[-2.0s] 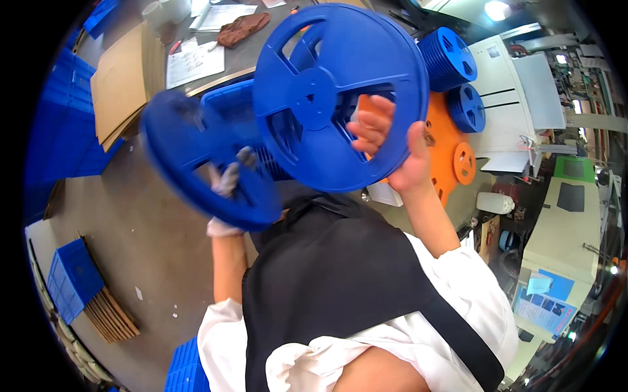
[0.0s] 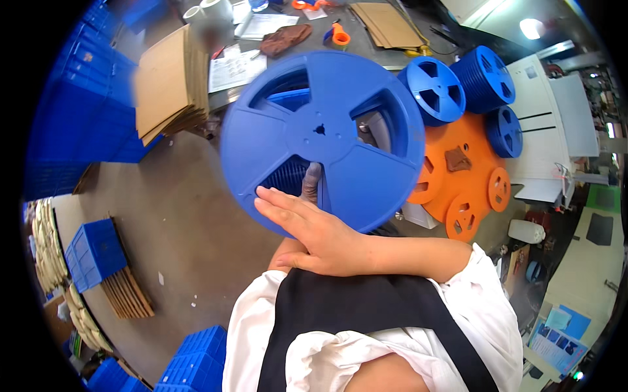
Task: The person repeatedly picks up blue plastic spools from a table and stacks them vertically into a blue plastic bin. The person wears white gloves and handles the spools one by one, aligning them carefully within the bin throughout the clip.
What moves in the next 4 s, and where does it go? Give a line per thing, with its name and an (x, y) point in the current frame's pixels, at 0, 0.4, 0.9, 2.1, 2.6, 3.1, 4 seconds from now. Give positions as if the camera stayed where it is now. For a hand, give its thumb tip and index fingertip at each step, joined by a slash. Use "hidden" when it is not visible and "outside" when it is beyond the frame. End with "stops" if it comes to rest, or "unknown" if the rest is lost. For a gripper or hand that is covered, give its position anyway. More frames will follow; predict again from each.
blue plastic spool: (320, 149) (292, 148) (297, 152) (319, 138) (318, 139) (336, 123) (336, 123)
small bunch of blue plastic spools: (322, 139) (292, 138) (296, 146) (330, 140) (330, 141) (329, 124) (329, 124)
stack of blue plastic spools: (432, 91) (432, 91) (432, 91) (432, 91) (432, 91) (432, 91) (438, 105)
left hand: (316, 165)/(337, 149) (294, 163)/(322, 136) (292, 165)/(324, 139) (328, 136)/(325, 139) (331, 143)/(326, 137) (327, 166)/(326, 166) (318, 205)/(314, 201)
right hand: (281, 262)/(258, 205) (326, 233)/(311, 184) (366, 217)/(353, 180) (405, 216)/(402, 214) (403, 214)/(400, 213) (421, 137)/(427, 126) (457, 117)/(449, 117)

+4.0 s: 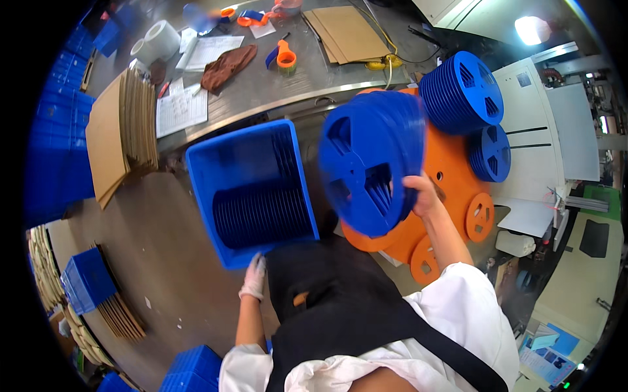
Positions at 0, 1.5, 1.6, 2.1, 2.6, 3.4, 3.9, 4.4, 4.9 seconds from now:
stack of blue plastic spools: (375, 162) (276, 293) (282, 291) (300, 271) (292, 258) (375, 254) (385, 226) (383, 226) (420, 247)
blue plastic spool: hidden (199, 271) (185, 282) (177, 282) (159, 285) (240, 212) (262, 184) (273, 166) (273, 166)
left hand: (260, 260)/(259, 253) (210, 307)/(223, 273) (180, 313)/(203, 284) (161, 313)/(184, 282) (155, 310)/(160, 277) (236, 219)/(248, 217) (261, 185)/(272, 188) (248, 218)/(252, 210) (221, 251)/(227, 251)
right hand: (400, 179)/(391, 176) (314, 325)/(296, 305) (334, 322)/(312, 310) (388, 319)/(365, 313) (397, 327)/(373, 320) (386, 265)/(388, 251) (345, 257)/(358, 251) (349, 254)/(361, 246) (400, 279)/(399, 270)

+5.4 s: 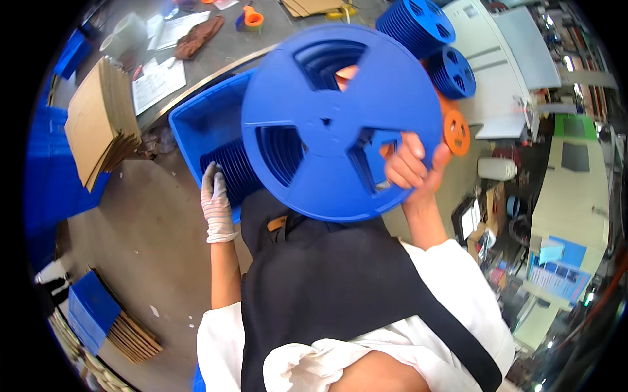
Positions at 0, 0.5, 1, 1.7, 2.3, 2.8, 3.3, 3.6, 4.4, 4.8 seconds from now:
stack of blue plastic spools: (341, 123) (402, 128) (380, 149) (388, 131) (290, 144) (284, 149) (298, 144) (314, 139) (318, 113) (318, 116)
blue plastic spool: hidden hidden hidden hidden hidden hidden (190, 196) (188, 206) (169, 214) (179, 202)
left hand: (221, 174)/(218, 162) (224, 204)/(223, 196) (232, 236)/(230, 228) (247, 192)/(247, 182) (195, 207)/(195, 192) (261, 171)/(223, 155) (192, 202)/(210, 178) (171, 227)/(199, 179) (173, 216)/(194, 184) (188, 196)/(208, 178)
right hand: (447, 147)/(417, 155) (363, 151)/(367, 149) (340, 174)/(350, 163) (422, 144)/(416, 132) (390, 140)/(375, 134) (342, 153)/(327, 147) (344, 157)/(318, 151) (400, 124)/(364, 126) (438, 128)/(410, 130) (436, 124)/(409, 129)

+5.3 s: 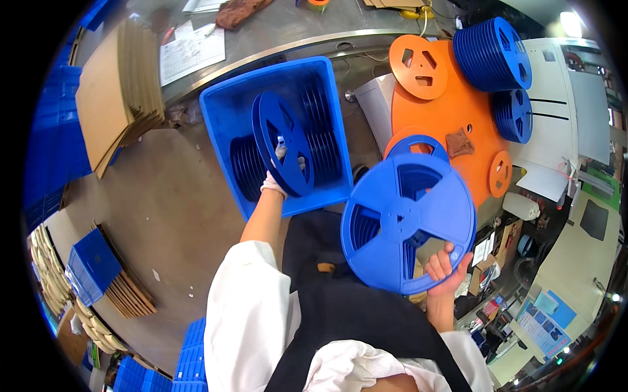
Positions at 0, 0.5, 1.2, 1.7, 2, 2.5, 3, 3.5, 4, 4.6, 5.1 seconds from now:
stack of blue plastic spools: (408, 222) (411, 221) (403, 221) (424, 236) (424, 241) (416, 240) (419, 239) (437, 244) (443, 222) (458, 190) (454, 195)
blue plastic spool: (284, 144) (300, 125) (299, 119) (299, 119) (299, 119) (299, 119) hidden hidden hidden hidden hidden
blue plastic spool: hidden hidden hidden hidden hidden hidden hidden hidden (282, 252) (272, 236) (234, 261)
left hand: (282, 148)/(292, 149) (295, 122)/(304, 127) (394, 247)/(400, 212) (387, 232)/(396, 205) (382, 234)/(388, 205) (382, 245)/(392, 219) (388, 242)/(396, 214) (374, 230)/(344, 189) (273, 277)/(328, 244) (251, 261)/(303, 221) (229, 289)/(240, 241)
right hand: (474, 253)/(450, 248) (469, 256)/(447, 249) (489, 256)/(463, 264) (506, 274)/(477, 280) (506, 280)/(476, 284) (501, 279)/(474, 284) (502, 267)/(477, 274) (514, 271)/(479, 274) (485, 238)/(463, 223) (528, 240)/(509, 217) (525, 239)/(515, 227)

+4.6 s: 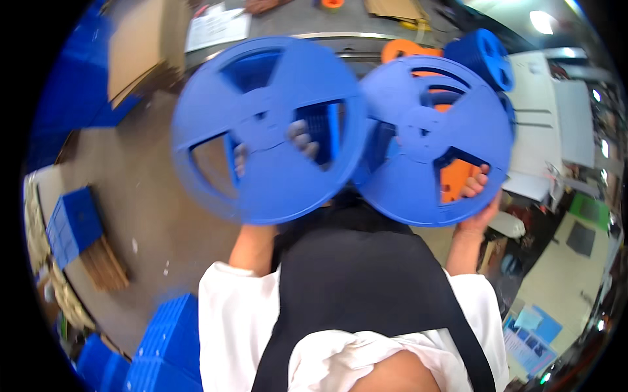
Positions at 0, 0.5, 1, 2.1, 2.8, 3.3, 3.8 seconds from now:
stack of blue plastic spools: (432, 140) (426, 132) (411, 120) (439, 146) (423, 136) (359, 97) (450, 155)
blue plastic spool: (268, 128) (230, 141) (360, 121) (276, 132) (234, 144) (289, 112) (311, 122)
left hand: (245, 144)/(294, 125) (217, 167)/(240, 126) (361, 164)/(339, 117) (261, 151)/(309, 129) (227, 159)/(255, 128) (341, 135)/(346, 124) (291, 141)/(338, 122)
right hand: (504, 186)/(483, 165) (500, 181)/(487, 164) (410, 171)/(392, 142) (500, 190)/(479, 169) (500, 184)/(483, 163) (347, 202)/(349, 150) (497, 163)/(471, 154)

